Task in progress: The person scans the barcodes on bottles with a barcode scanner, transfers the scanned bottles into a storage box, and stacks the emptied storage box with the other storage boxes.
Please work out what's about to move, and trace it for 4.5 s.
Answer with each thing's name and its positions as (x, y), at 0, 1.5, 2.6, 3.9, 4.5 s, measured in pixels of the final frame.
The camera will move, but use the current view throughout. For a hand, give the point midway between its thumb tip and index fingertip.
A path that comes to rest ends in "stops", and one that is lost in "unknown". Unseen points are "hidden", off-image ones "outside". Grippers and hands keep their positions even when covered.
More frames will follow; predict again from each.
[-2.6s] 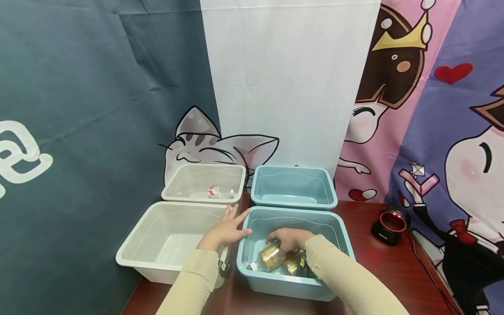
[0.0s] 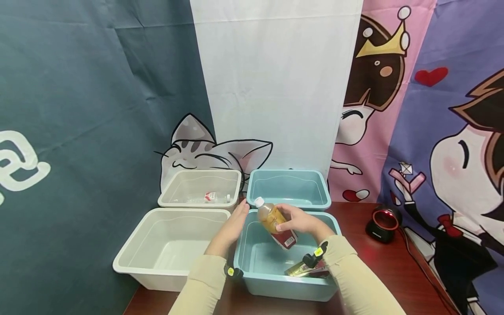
bottle with red and amber-gold label and white cap: (276, 224) (280, 204) (285, 208) (290, 201) (303, 193)
left hand: (246, 202) (276, 214) (280, 217) (271, 213) (256, 210)
right hand: (273, 220) (283, 198) (291, 197) (299, 189) (313, 182)

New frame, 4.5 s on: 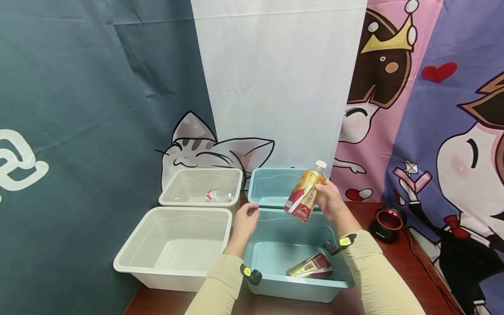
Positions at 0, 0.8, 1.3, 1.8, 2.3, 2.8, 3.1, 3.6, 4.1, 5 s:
bottle with red and amber-gold label and white cap: (306, 193) (327, 194) (338, 198) (344, 201) (347, 203) (357, 201) (366, 201) (385, 209) (393, 218) (406, 228)
left hand: (258, 210) (245, 217) (248, 224) stops
right hand: (315, 182) (337, 182) (349, 186) (354, 189) (357, 192) (368, 190) (378, 190) (397, 199) (410, 211) (423, 223)

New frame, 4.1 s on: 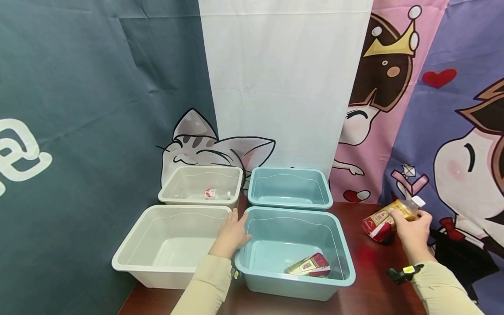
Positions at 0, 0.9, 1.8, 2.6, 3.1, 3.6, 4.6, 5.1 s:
bottle with red and amber-gold label and white cap: (391, 219) (403, 229) (404, 229) (393, 212) (382, 196) (366, 186) (325, 182) (310, 187)
right hand: (407, 212) (420, 224) (422, 225) (409, 207) (397, 190) (381, 179) (339, 177) (324, 186)

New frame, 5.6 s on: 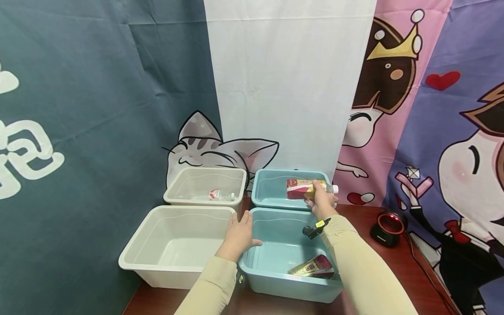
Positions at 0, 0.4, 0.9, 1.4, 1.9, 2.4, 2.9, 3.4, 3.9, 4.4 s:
bottle with red and amber-gold label and white cap: (310, 189) (301, 199) (282, 196) stops
right hand: (324, 188) (325, 189) (326, 187) (319, 185) (305, 204) (295, 241) (300, 252) (301, 269) (303, 277) (301, 271)

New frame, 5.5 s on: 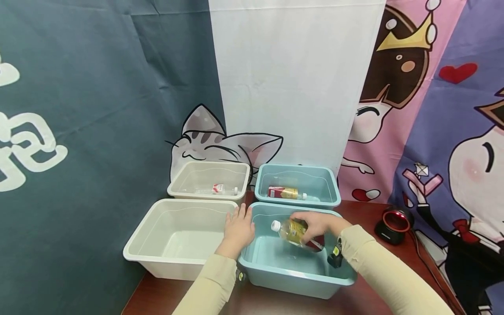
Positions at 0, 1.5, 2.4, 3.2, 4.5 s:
bottle with red and yellow-gold label and white cap: (298, 234) (291, 210) stops
left hand: (251, 216) (283, 218) (283, 223) (279, 226) (280, 222)
right hand: (294, 233) (292, 204) (292, 205) (283, 207) (291, 206)

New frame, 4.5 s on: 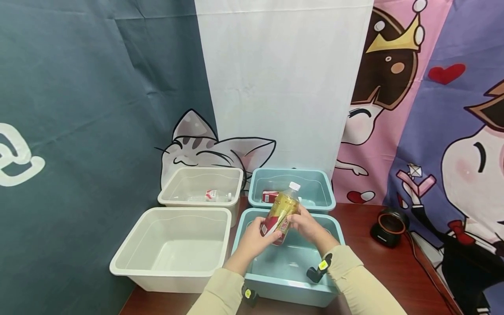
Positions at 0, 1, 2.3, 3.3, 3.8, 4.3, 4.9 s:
bottle with red and yellow-gold label and white cap: (281, 215) (282, 219) (299, 205) (338, 197) (361, 195) (393, 206) (407, 223)
left hand: (274, 228) (278, 234) (256, 218) (238, 231) (238, 232) (239, 232) (241, 235)
right hand: (285, 210) (282, 206) (301, 193) (343, 184) (370, 186) (406, 198) (423, 219)

